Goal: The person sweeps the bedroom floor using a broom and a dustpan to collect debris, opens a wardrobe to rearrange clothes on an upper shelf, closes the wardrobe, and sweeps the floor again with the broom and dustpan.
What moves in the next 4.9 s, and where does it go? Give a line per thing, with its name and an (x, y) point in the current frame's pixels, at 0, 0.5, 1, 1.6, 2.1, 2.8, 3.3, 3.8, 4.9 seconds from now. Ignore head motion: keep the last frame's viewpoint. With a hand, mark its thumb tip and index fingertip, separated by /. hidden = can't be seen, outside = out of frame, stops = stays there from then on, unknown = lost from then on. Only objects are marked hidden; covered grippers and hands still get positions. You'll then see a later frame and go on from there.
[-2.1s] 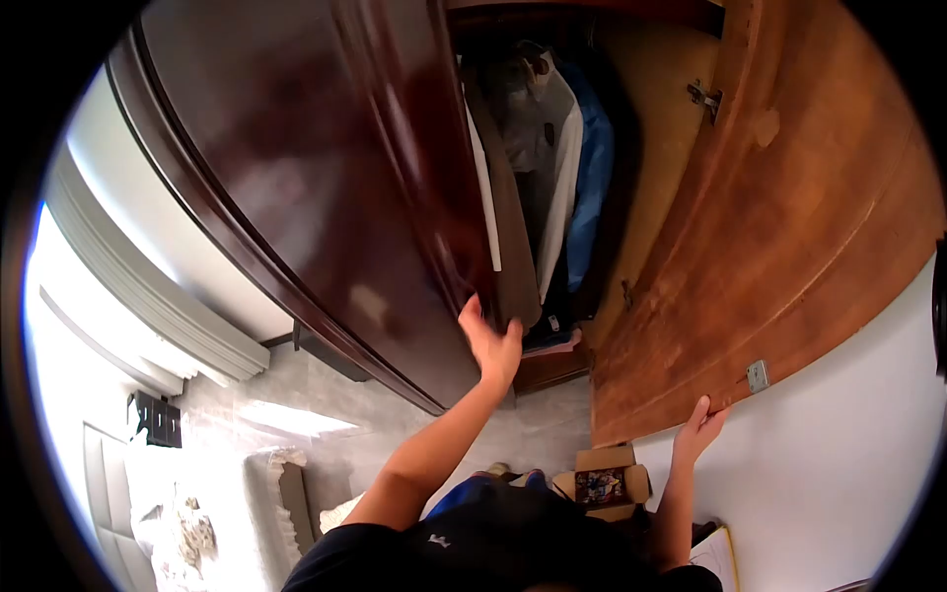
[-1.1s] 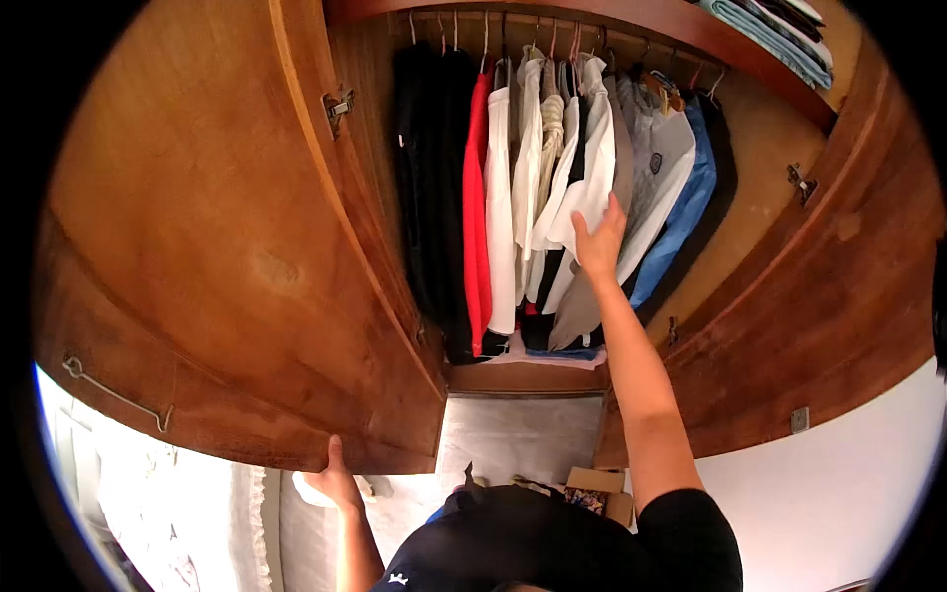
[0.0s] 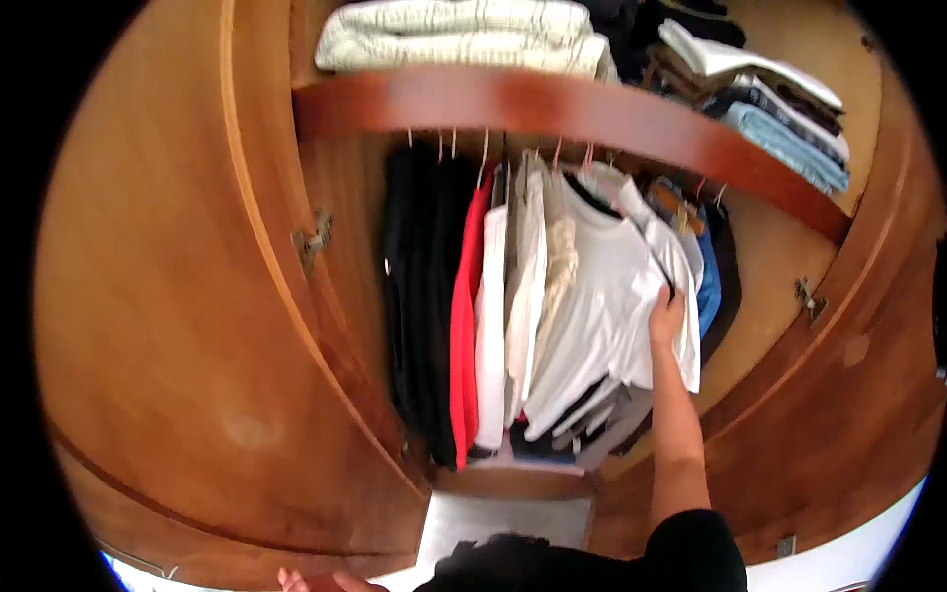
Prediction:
dark wooden wardrobe door with hook: (185, 385) (185, 385) (185, 385) (185, 385) (185, 385) (185, 385) (185, 385) (185, 385) (288, 475)
dark wooden wardrobe door with lock: (836, 437) (836, 437) (836, 437) (836, 437) (836, 437) (836, 437) (836, 437) (836, 437) (773, 481)
white T-shirt with black trim: (599, 296) (557, 323) stops
folded white garment: (740, 62) (740, 62) (737, 66) (735, 51) (770, 39) (765, 50) (808, 53) hidden hidden
folded brown garment: (725, 84) (725, 84) (725, 84) (725, 84) (742, 44) (716, 45) (777, 69) hidden hidden
left hand: (334, 574)/outside (486, 382)/(493, 383) (623, 103)/(638, 88) (644, 99)/(632, 86) (635, 103)/(638, 83) (642, 106)/(639, 85) (644, 104)/(637, 86) unknown
right hand: (664, 288)/(670, 284) (713, 295)/(712, 288) (732, 70)/(732, 42) (741, 41)/(748, 35) (782, 46)/(788, 51) (744, 55)/(749, 16) (825, 91)/(828, 84) unknown

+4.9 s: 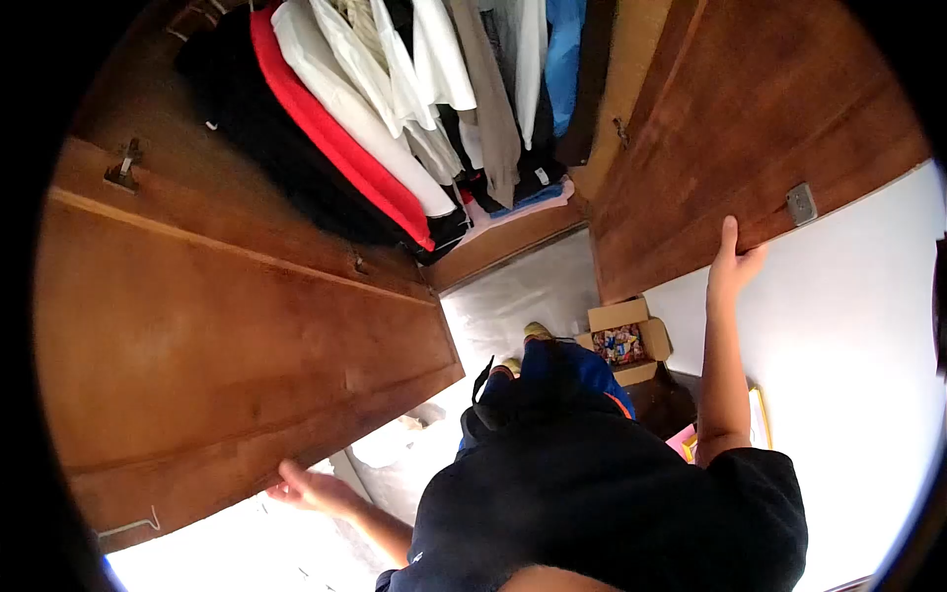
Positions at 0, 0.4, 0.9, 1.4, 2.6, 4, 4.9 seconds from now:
dark wooden wardrobe door with hook: (222, 355) (178, 345) (226, 174) (202, 337) hidden outside hidden
dark wooden wardrobe door with lock: (762, 141) (662, 107) (556, 22) (499, 107) hidden hidden hidden
left hand: (283, 464)/(265, 475) (434, 397)/(378, 381) (490, 156)/(428, 123) (424, 274)/(408, 244) outside/(473, 574) outside outside
right hand: (728, 218)/(745, 213) (615, 220)/(625, 192) (536, 169)/(527, 128) (493, 157)/(497, 121) (336, 528)/(336, 528) outside outside

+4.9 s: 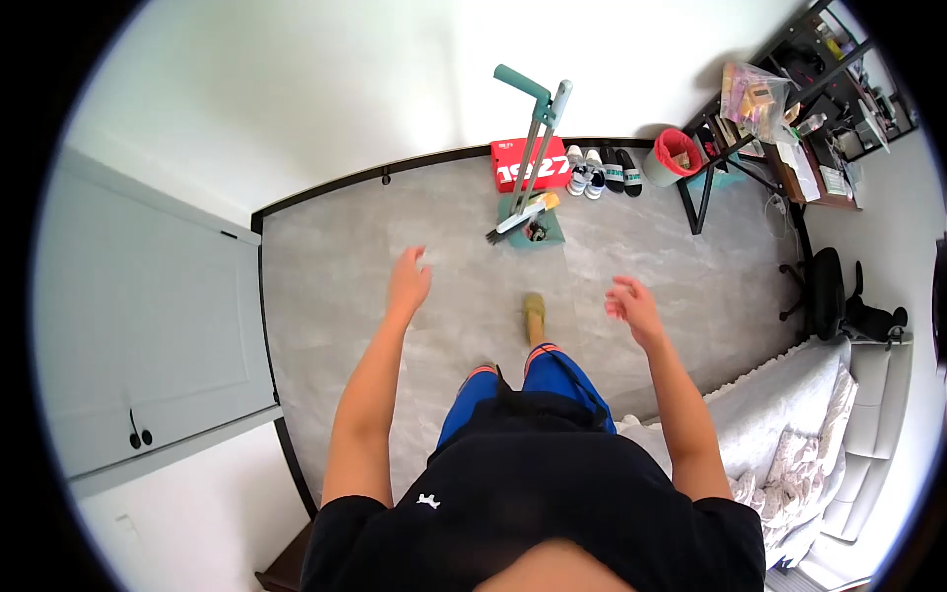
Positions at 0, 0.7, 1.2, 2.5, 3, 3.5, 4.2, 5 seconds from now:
trash bin with red liner: (675, 155) (675, 155) (675, 155) (675, 155) (673, 202) (655, 269) stops
teal long-handled dustpan: (533, 225) (533, 225) (533, 225) (576, 185) (582, 184) (601, 177) (608, 139) (621, 174)
gray broom with metal handle: (518, 221) (518, 221) (518, 221) (518, 221) (518, 221) (518, 221) (542, 202) (580, 237)
left hand: (425, 272)/(420, 254) (478, 155)/(477, 123) (470, 151)/(465, 111) (543, 97)/(535, 77) (521, 103)/(520, 82) (514, 96)/(522, 91) (534, 89)/(537, 85) (549, 100)/(556, 78)
right hand: (616, 288)/(614, 280) (528, 144)/(529, 123) (602, 128)/(606, 126) (674, 167)/(673, 173) (674, 220)/(676, 222) (650, 285)/(650, 287) (557, 86)/(560, 81) (704, 235)/(701, 232)

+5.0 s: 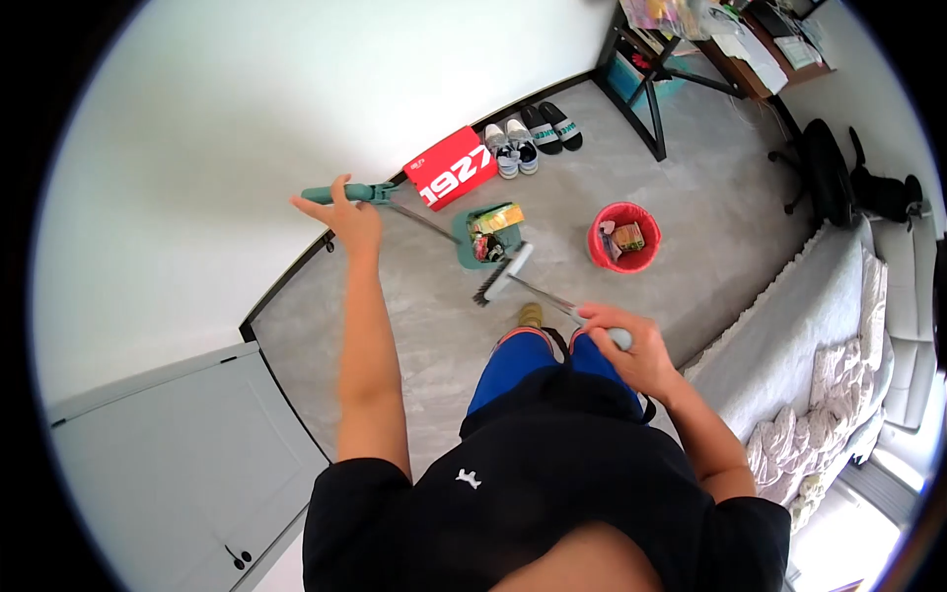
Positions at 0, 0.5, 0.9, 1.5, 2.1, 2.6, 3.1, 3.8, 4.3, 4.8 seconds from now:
teal long-handled dustpan: (488, 237) (523, 250) (583, 281) (742, 359) (779, 340) (782, 340) (782, 338) (796, 331) (808, 338) (807, 346)
gray broom with metal handle: (505, 274) (615, 322) (641, 338) (646, 334) (698, 260) (691, 232) (694, 216) (693, 205) (697, 210) (703, 217)
yellow drink carton: (497, 219) (530, 232) (598, 267) (763, 368) (793, 371) (774, 375) (762, 376) hidden hidden hidden
left hand: (359, 201)/(347, 174) (401, 179)/(390, 177) (415, 167)/(412, 160) outside/(647, 31) (815, 169)/(802, 187) (806, 275)/(787, 275) (728, 310)/(706, 314) (710, 331)/(688, 335) (746, 380)/(727, 385) (748, 416)/(737, 420)
right hand: (597, 333)/(592, 327) (677, 411)/(669, 406) (680, 447)/(676, 430) (658, 460)/(660, 460) (679, 473)/(681, 464) (675, 463)/(679, 447) (677, 455)/(683, 444) (687, 471)/(693, 454) (683, 473)/(687, 458) (681, 476)/(686, 459)

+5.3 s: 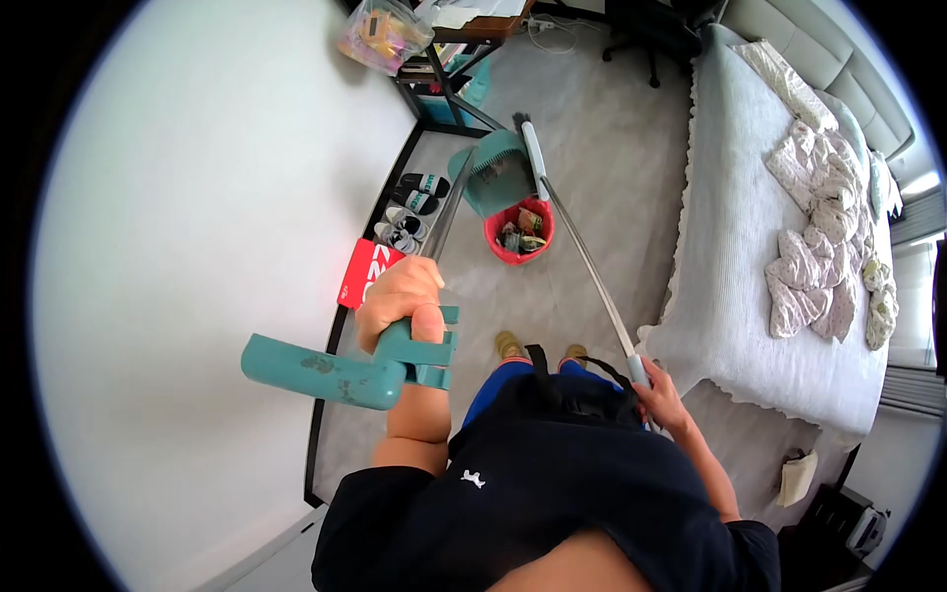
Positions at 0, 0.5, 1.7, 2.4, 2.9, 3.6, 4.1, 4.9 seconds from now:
teal long-handled dustpan: (494, 173) (514, 205) (516, 197) (488, 214) (524, 200) (506, 218) (493, 219) (460, 228)
gray broom with metal handle: (531, 154) (533, 164) (493, 186) (526, 188) (518, 180) (509, 199) (538, 199) (530, 184)
left hand: (432, 291)/(421, 298) (294, 208)/(310, 232) (241, 194)/(248, 199) (254, 186)/(255, 180) (242, 183)/(252, 191) (256, 178)/(262, 177) (254, 179)/(257, 173) (192, 263)/(197, 261)
right hand: (635, 387)/(630, 366) (641, 392)/(635, 375) (623, 379)/(613, 363) (644, 399)/(637, 391) (632, 377)/(623, 367) (638, 398)/(627, 382) (652, 398)/(644, 384) (659, 377)/(651, 368)

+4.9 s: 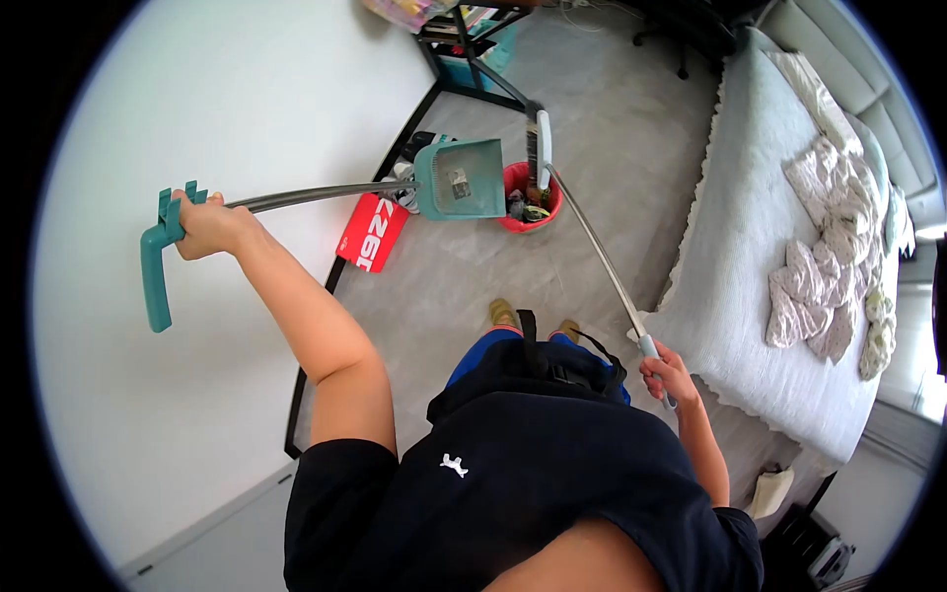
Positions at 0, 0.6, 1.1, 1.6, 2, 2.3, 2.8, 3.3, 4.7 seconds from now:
teal long-handled dustpan: (460, 179) (394, 311) (395, 455) (397, 492) (376, 522) (383, 558) (377, 545) (361, 537) (338, 542)
gray broom with metal handle: (540, 147) (487, 162) (404, 301) (370, 390) (331, 461) (388, 557) (394, 579) (314, 521) (359, 431)
left hand: (182, 195)/(188, 194) (230, 456)/(243, 460) (329, 568)/(331, 567) outside outside outside outside outside outside
right hand: (649, 363)/(642, 352) (656, 336)/(642, 319) (576, 341)/(582, 336) (496, 366)/(498, 364) (408, 422)/(410, 417) (372, 492)/(369, 484) (372, 537)/(375, 536) (295, 472)/(293, 465) (431, 456)/(440, 462)

